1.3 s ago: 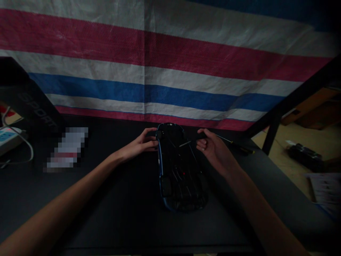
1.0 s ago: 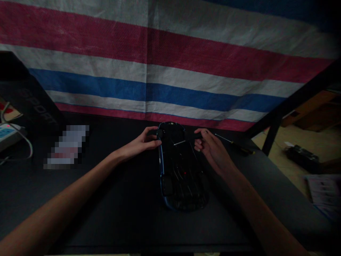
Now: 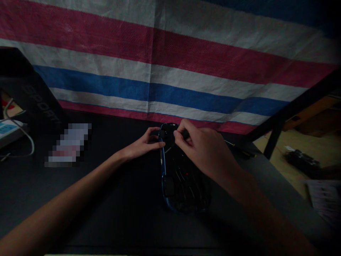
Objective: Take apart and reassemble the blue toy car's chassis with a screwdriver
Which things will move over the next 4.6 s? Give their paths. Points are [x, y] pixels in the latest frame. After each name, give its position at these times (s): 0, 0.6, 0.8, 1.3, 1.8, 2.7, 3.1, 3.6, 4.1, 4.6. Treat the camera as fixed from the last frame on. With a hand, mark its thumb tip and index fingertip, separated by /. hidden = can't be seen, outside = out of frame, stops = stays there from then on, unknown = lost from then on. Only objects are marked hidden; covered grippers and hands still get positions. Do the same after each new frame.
black-handled screwdriver: [180, 137] [172, 132] [174, 132] [177, 137] [177, 133] [175, 138] stops
right hand: [175, 135]/[178, 136] [167, 136]/[165, 135] [169, 136]/[169, 131] [167, 141]/[162, 139] [170, 132]/[171, 135] [165, 139]/[163, 140] [170, 141]/[164, 136] [172, 135]/[173, 137] [170, 142]/[165, 138] [170, 139]/[168, 139]

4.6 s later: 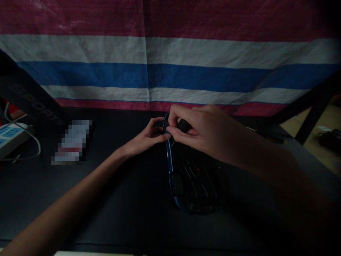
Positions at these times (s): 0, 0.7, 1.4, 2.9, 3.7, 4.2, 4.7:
right hand: [173, 131]/[171, 130] [174, 131]/[170, 131] [172, 127]/[173, 131] [172, 126]/[168, 126] [174, 127]/[169, 125] [176, 134]/[170, 128] [178, 125]/[172, 126]

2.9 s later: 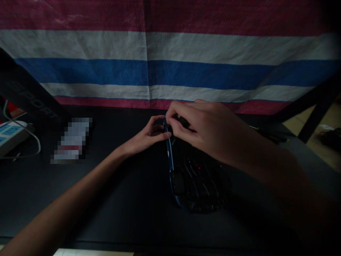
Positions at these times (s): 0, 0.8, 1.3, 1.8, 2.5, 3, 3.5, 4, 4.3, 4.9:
black-handled screwdriver: [182, 124] [185, 125] [187, 129] [187, 124] [188, 126] [186, 126] [185, 125] [187, 122] [184, 124] [184, 126]
right hand: [173, 124]/[169, 124] [175, 125]/[169, 124] [177, 133]/[171, 126] [178, 123]/[173, 124] [176, 127]/[172, 127] [175, 130]/[167, 125] [172, 127]/[172, 131] [177, 123]/[176, 126] [175, 124]/[175, 125] [177, 127]/[173, 126]

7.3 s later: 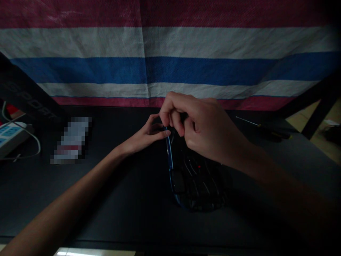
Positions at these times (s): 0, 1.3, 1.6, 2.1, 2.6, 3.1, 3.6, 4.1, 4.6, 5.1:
black-handled screwdriver: [181, 121] [182, 119] [181, 123] [183, 127] [181, 125] [182, 123] [184, 120] [181, 129] [182, 128] [182, 124]
right hand: [185, 125]/[170, 131] [170, 119]/[171, 121] [174, 127]/[171, 122] [178, 131]/[168, 127] [187, 132]/[167, 138] [164, 116]/[150, 123] [174, 123]/[170, 123] [170, 130]/[166, 127] [172, 128]/[165, 125] [170, 124]/[170, 130]

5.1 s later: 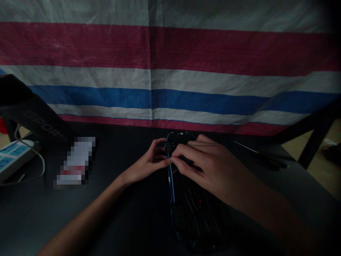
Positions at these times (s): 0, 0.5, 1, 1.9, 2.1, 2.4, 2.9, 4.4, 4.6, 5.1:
black-handled screwdriver: [186, 161] [183, 158] [182, 159] [181, 156] [189, 156] [186, 162] [184, 164] [187, 155] [183, 154] [179, 164]
right hand: [176, 160]/[176, 165] [179, 158]/[169, 156] [191, 163]/[178, 168] [171, 153]/[171, 161] [175, 152]/[180, 160] [179, 165]/[168, 161] [189, 174]/[166, 169] [189, 161]/[178, 160] [184, 163]/[179, 154] [172, 169]/[182, 180]

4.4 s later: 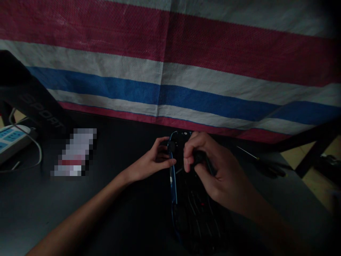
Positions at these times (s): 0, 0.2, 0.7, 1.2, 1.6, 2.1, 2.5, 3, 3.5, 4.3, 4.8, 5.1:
blue toy car: [194, 193] [194, 193] [191, 190] [192, 190] [194, 194] [192, 190] [191, 188] [194, 188] stops
black-handled screwdriver: [197, 159] [193, 159] [206, 189] [204, 187] hidden [203, 176] [253, 170] [225, 172] [220, 178] [219, 178] [229, 190] [229, 190]
right hand: [197, 165]/[190, 164] [192, 167]/[191, 158] [181, 173]/[192, 186] [172, 129]/[167, 135] [184, 118]/[164, 134] [186, 116]/[179, 131] [231, 139]/[229, 144] [208, 157]/[204, 154] [210, 156]/[206, 153] [213, 159]/[211, 153] [226, 153]/[221, 148] [188, 142]/[191, 133]

